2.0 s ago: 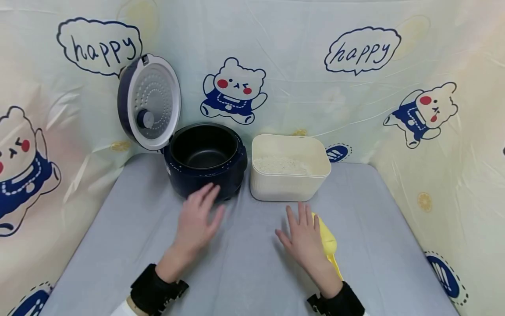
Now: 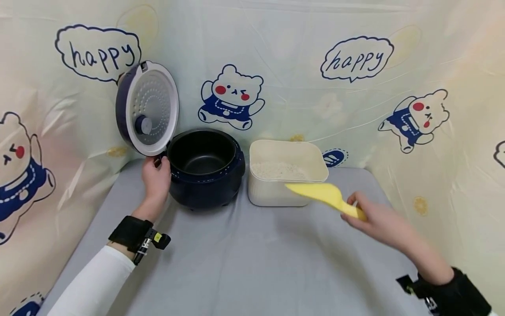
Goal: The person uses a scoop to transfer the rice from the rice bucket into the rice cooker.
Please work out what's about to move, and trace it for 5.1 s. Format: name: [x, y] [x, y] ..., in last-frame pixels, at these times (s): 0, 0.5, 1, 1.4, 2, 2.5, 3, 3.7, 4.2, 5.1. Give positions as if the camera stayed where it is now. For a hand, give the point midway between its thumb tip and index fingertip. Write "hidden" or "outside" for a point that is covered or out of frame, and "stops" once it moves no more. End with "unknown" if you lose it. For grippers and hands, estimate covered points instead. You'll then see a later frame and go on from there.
yellow plastic scoop: [329, 197] [311, 159] [313, 166] [309, 169] [295, 170] [288, 171] [284, 169] [288, 156] [278, 149] [247, 141]
right hand: [337, 214] [321, 166] [322, 158] [317, 162] [299, 166] [290, 170] [292, 167] [300, 160] [289, 153] [260, 136]

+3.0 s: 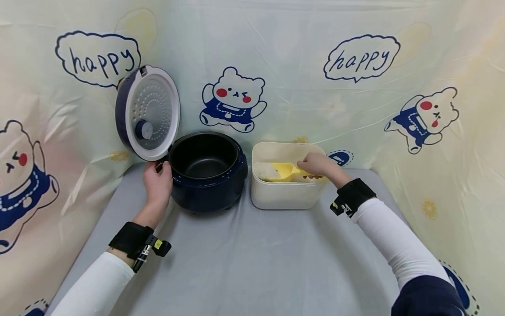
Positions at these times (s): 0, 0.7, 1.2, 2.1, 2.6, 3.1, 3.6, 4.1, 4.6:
yellow plastic scoop: [287, 172] [291, 158] [280, 152] [249, 143] [240, 143] [238, 143] [236, 142] stops
right hand: [296, 170] [304, 163] [292, 156] [262, 138] [254, 136] [249, 134] stops

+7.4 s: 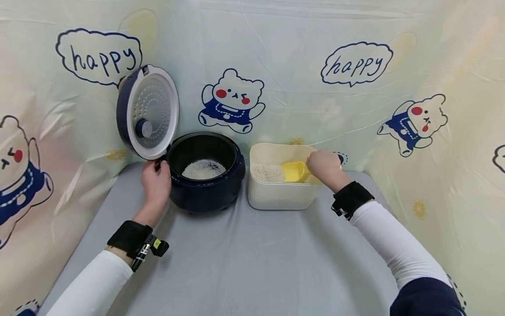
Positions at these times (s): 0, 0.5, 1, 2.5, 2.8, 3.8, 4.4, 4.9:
yellow plastic scoop: [301, 171] [294, 172] [287, 173] [289, 166] [292, 162] [280, 154] [261, 145] [250, 142]
right hand: [308, 168] [299, 168] [293, 170] [302, 168] [306, 168] [294, 158] [274, 144] [264, 137]

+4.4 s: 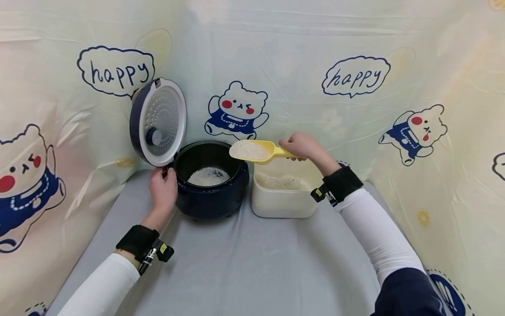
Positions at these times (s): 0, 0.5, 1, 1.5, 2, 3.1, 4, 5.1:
yellow plastic scoop: [264, 152] [253, 149] [252, 149] [249, 149] [247, 148] [246, 146] [291, 154] [313, 173]
right hand: [277, 151] [267, 145] [264, 141] [260, 138] [258, 138] [256, 143] [305, 157] [321, 168]

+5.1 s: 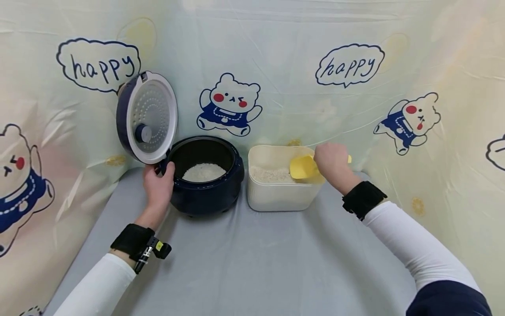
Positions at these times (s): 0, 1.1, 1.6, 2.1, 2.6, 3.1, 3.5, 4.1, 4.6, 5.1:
yellow plastic scoop: [309, 166] [297, 173] [290, 173] [283, 174] [282, 172] [287, 167] [290, 160] [282, 155] [261, 148] [246, 147]
right hand: [316, 162] [303, 168] [295, 170] [288, 172] [291, 170] [298, 168] [303, 165] [297, 159] [275, 148] [260, 139]

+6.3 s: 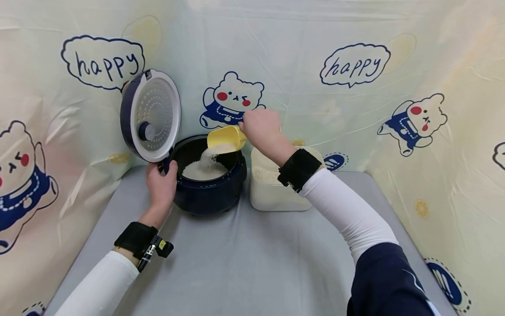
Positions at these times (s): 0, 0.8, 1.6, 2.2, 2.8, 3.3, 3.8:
yellow plastic scoop: [234, 138] [237, 136] [273, 142] [300, 163] [316, 172] [315, 176] [305, 179]
right hand: [239, 129] [244, 135] [287, 140] [313, 158] [320, 159] [316, 167] [304, 174]

